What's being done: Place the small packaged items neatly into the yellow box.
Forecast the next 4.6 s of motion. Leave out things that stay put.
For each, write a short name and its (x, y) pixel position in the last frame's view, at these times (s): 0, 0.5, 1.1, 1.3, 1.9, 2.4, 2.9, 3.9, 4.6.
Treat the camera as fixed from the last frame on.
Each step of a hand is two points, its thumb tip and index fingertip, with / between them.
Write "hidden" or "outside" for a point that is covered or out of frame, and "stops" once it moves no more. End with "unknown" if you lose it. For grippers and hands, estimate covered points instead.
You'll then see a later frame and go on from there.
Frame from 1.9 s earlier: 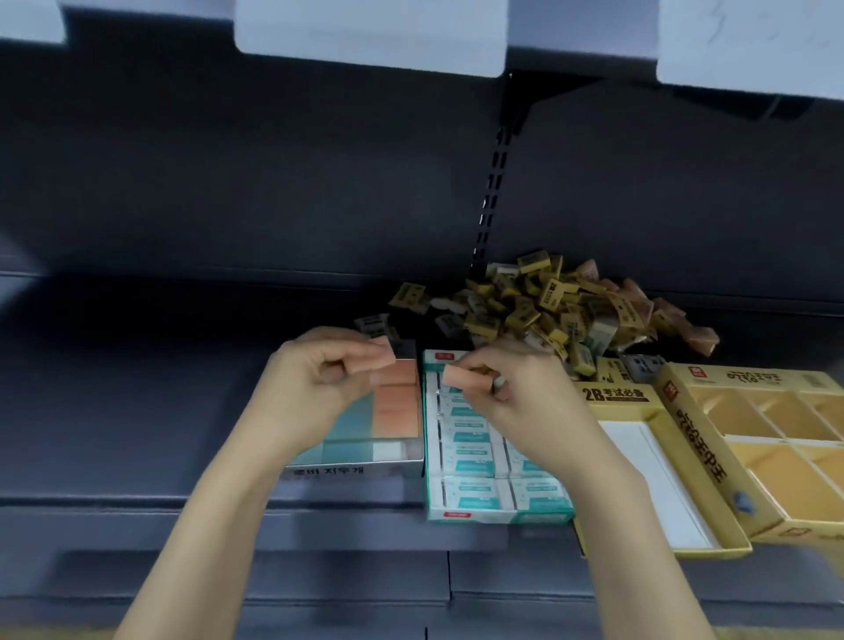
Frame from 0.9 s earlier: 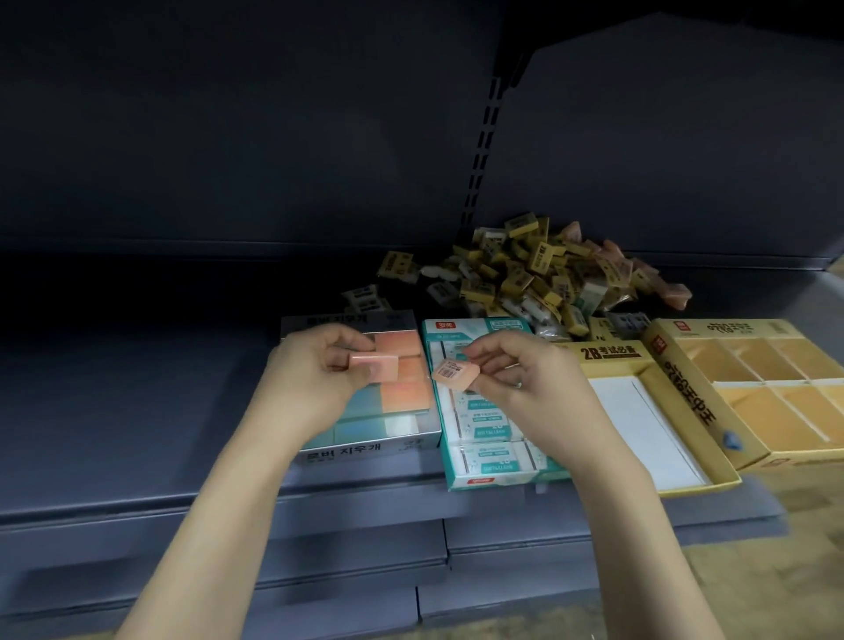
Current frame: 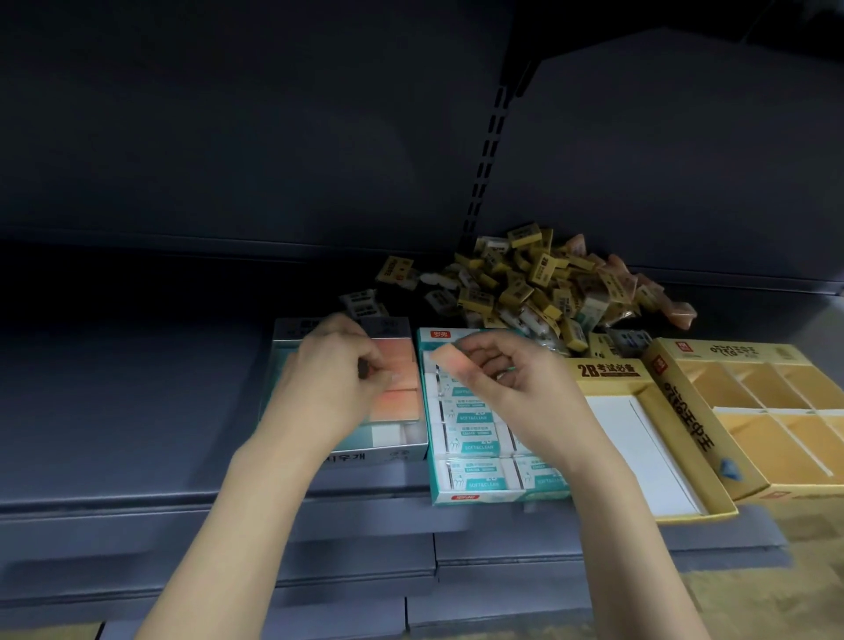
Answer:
pink wrapped eraser: (452, 360) (391, 403) stops
pink wrapped eraser: hidden hidden hidden hidden hidden hidden hidden (593, 248) (505, 278)
pink wrapped eraser: (681, 314) (681, 314) (681, 314) (681, 314) (681, 314) (681, 314) (681, 314) (677, 309) (642, 273)
left hand: (397, 374)/(389, 374) (353, 380)/(358, 369) (391, 421)/(387, 395) (392, 422)/(389, 391) (504, 351)/(507, 345) (585, 295)/(587, 295) (605, 254)/(622, 246) (583, 241)/(586, 237) (544, 265)/(558, 267)
right hand: (446, 359)/(450, 353) (393, 391)/(386, 391) (392, 409)/(394, 384) (400, 395)/(400, 380) (572, 366)/(556, 367) (701, 318)/(668, 309) (731, 289)/(700, 270) (685, 317)/(662, 287) (635, 281)/(631, 280)

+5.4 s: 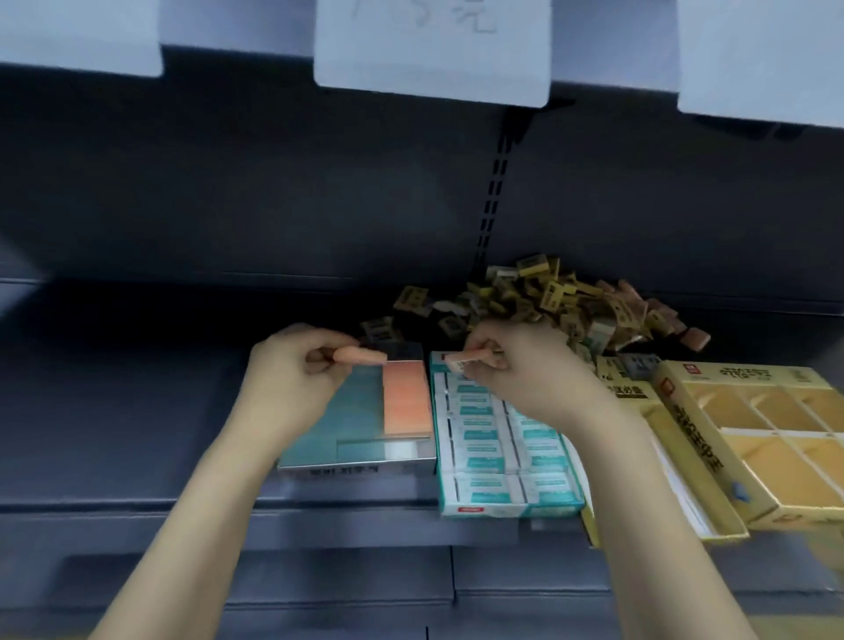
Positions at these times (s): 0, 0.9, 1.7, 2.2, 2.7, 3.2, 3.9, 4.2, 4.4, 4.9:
pink wrapped eraser: (360, 356) (360, 431) (316, 421) (301, 420) (321, 433) (352, 451) (348, 451) stops
pink wrapped eraser: (471, 356) (425, 386) (425, 404) (425, 407) (429, 406) (414, 440) (409, 446) stops
left hand: (346, 360)/(365, 343) (378, 451)/(391, 410) (340, 434)/(334, 420) (317, 405)/(325, 392) (344, 416)/(357, 404) (358, 420)/(382, 427) (348, 420)/(360, 419) (343, 422)/(354, 414) (341, 420)/(352, 411) (354, 427)/(349, 412)
right hand: (465, 359)/(465, 352) (426, 390)/(413, 376) (420, 416)/(411, 390) (421, 413)/(404, 401) (438, 411)/(423, 396) (418, 431)/(402, 423) (412, 433)/(405, 426) (411, 432)/(409, 422) (421, 433)/(432, 420) (431, 443)/(437, 415)

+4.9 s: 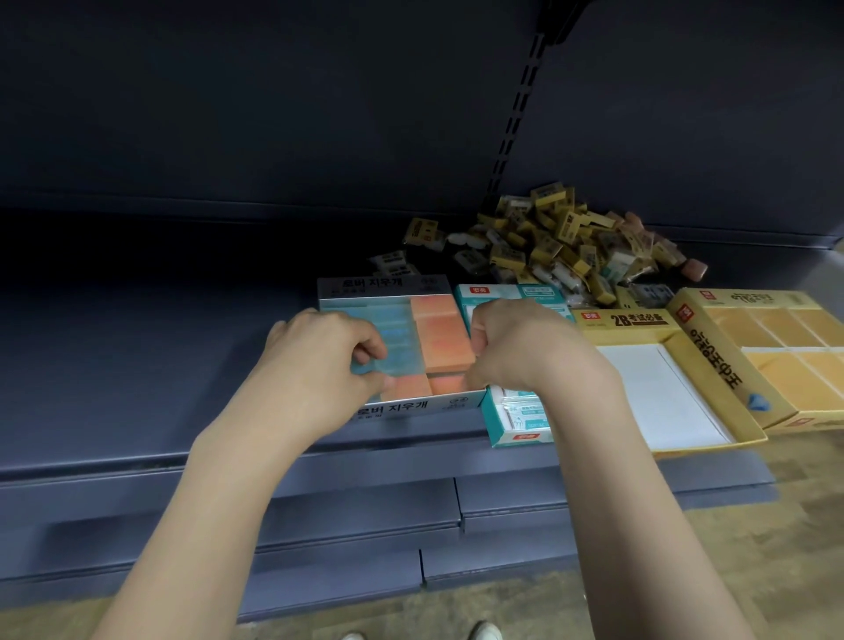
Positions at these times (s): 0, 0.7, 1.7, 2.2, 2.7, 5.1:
pink wrapped eraser: (406, 387) (485, 376) stops
left hand: (397, 364)/(392, 348) (541, 301)/(542, 303) (616, 220)/(619, 219) (532, 239)/(536, 232) (559, 227)/(563, 226) unknown
right hand: (473, 376)/(476, 348) (635, 293)/(608, 292) (696, 259)/(668, 245) (627, 244)/(597, 232) (645, 237)/(616, 222) (703, 261)/(685, 251)

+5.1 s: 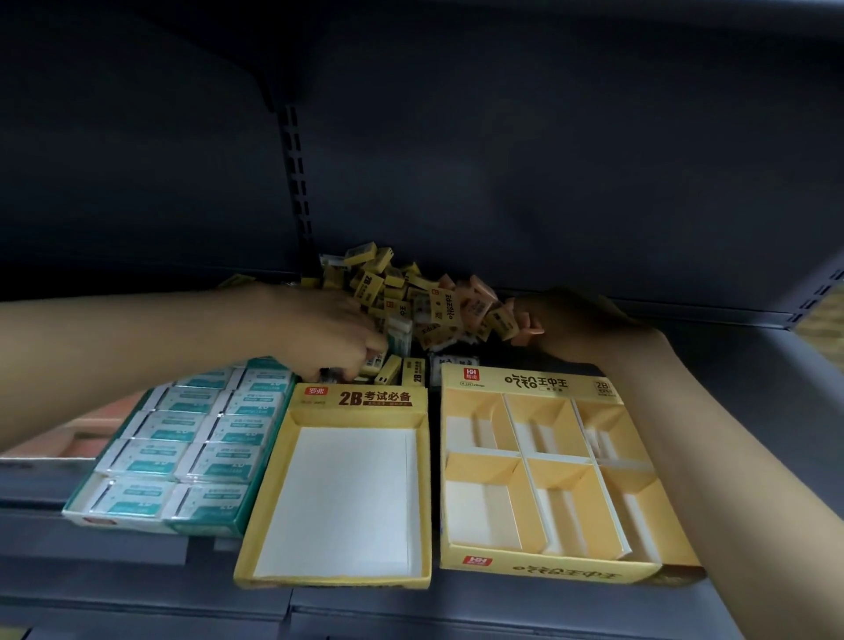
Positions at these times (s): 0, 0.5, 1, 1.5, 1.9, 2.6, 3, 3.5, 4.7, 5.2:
pink wrapped eraser: hidden hidden (236, 338) (71, 334) (13, 345) (10, 431) (17, 439) stops
pink wrapped eraser: (525, 327) (466, 311) (294, 314) (124, 350) (56, 375) (16, 441) (34, 444) (54, 443) hidden hidden
right hand: (523, 334)/(509, 321) (463, 318)/(456, 302) (309, 327)/(300, 328) (162, 354)/(152, 339) (114, 385)/(94, 363) (54, 437)/(67, 428) (57, 433)/(77, 427) (105, 432)/(97, 421) (429, 317)/(412, 304) (548, 311)/(515, 295)

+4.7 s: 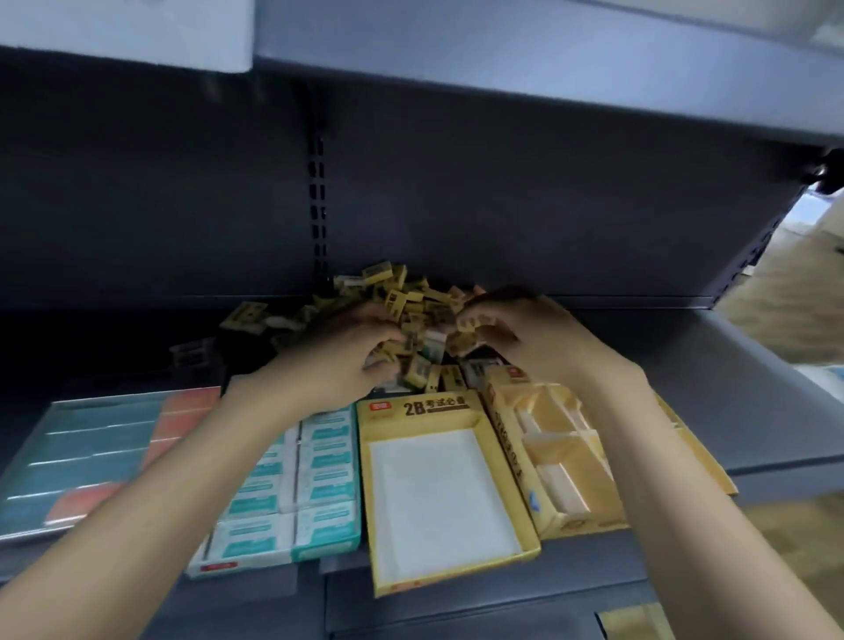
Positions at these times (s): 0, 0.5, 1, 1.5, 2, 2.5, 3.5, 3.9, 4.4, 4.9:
pink wrapped eraser: hidden (503, 312) (502, 309) (501, 307) (483, 301) (412, 308) (40, 424) (2, 421) (6, 426) (17, 431)
pink wrapped eraser: hidden (525, 310) (525, 310) (527, 313) (521, 319) (499, 306) (213, 411) (180, 410) (148, 413) (146, 457)
left hand: (404, 357)/(414, 331) (484, 300)/(517, 286) (500, 322)/(519, 300) (493, 314)/(516, 299) (463, 323)/(469, 316) (412, 303)/(424, 298) (70, 436)/(53, 401) (36, 424)/(37, 397) (37, 430)/(25, 411) (41, 431)/(30, 416)
right hand: (475, 326)/(453, 316) (557, 312)/(527, 300) (555, 313)/(531, 305) (537, 326)/(507, 290) (529, 318)/(498, 299) (499, 313)/(503, 304) (221, 425)/(185, 383) (183, 416)/(176, 371) (129, 426)/(137, 417) (146, 477)/(132, 452)

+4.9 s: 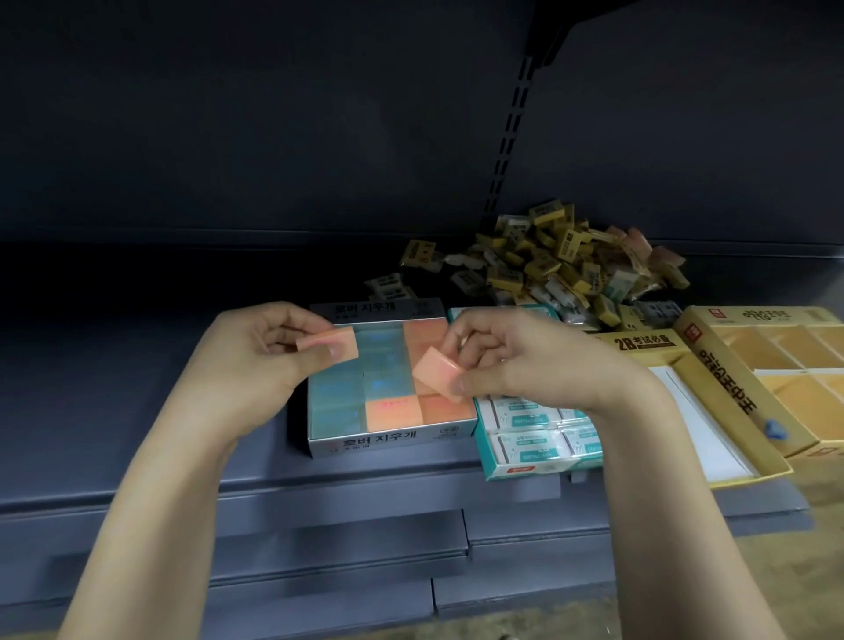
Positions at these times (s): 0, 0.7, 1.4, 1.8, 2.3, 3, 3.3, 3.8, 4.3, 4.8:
pink wrapped eraser: (328, 347) (357, 346) (383, 333) stops
pink wrapped eraser: (440, 375) (446, 405) (445, 407) (445, 407) hidden hidden hidden hidden hidden hidden
pink wrapped eraser: hidden hidden hidden hidden (705, 234) (694, 242) (680, 239) (667, 230) (651, 218) (632, 204)
pink wrapped eraser: hidden hidden hidden hidden (675, 256) (675, 256) (675, 256) (636, 250) (643, 233) (653, 209)
left hand: (346, 348)/(339, 334) (358, 335)/(364, 328) (384, 311)/(386, 308) (373, 327)/(377, 319) (573, 271)/(567, 265) (668, 246)/(683, 230) (645, 240)/(641, 241) (649, 229)/(634, 237) (603, 234)/(616, 229) (600, 210)/(594, 197)
right hand: (448, 391)/(435, 369) (448, 389)/(439, 389) (453, 360)/(450, 347) (466, 336)/(466, 333) (628, 302)/(606, 277) (750, 275)/(721, 239) (732, 259)/(699, 238) (690, 267)/(647, 239) (660, 265)/(634, 245) (673, 226)/(656, 193)

